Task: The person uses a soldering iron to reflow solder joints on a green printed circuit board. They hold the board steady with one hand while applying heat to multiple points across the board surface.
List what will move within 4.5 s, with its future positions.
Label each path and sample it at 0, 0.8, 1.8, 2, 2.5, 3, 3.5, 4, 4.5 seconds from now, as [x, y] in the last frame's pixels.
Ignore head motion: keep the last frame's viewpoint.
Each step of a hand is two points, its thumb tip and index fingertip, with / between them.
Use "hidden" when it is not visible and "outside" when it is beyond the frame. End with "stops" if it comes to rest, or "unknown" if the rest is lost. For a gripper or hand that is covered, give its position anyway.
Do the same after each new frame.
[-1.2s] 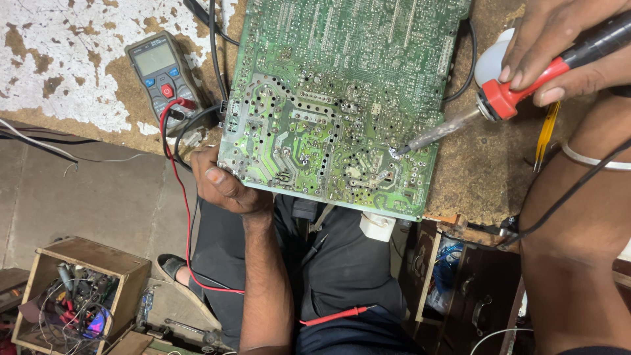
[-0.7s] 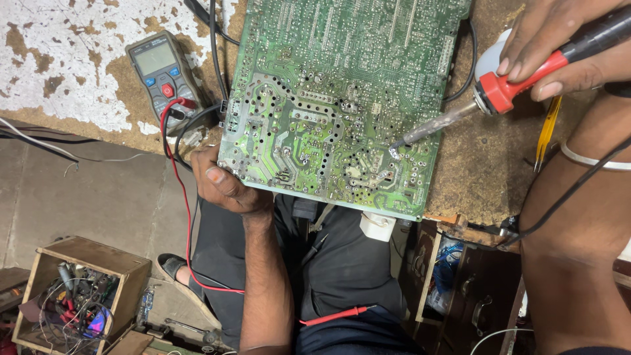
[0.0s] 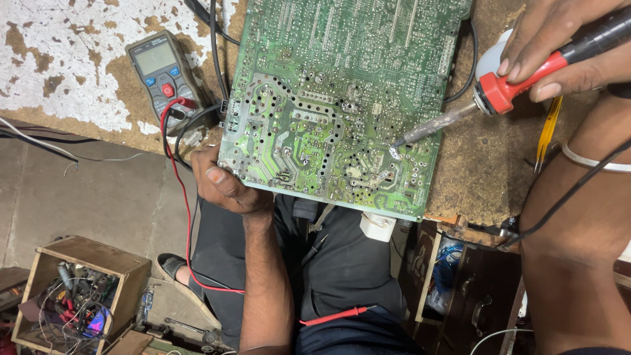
right hand: [540, 90]/[522, 73] [540, 92]/[525, 76] [542, 89]/[526, 75] [537, 94]/[521, 78] [535, 89]/[518, 71] [534, 84]/[519, 68] [536, 80]/[518, 66] [528, 77]/[512, 62] [528, 81]/[510, 67]

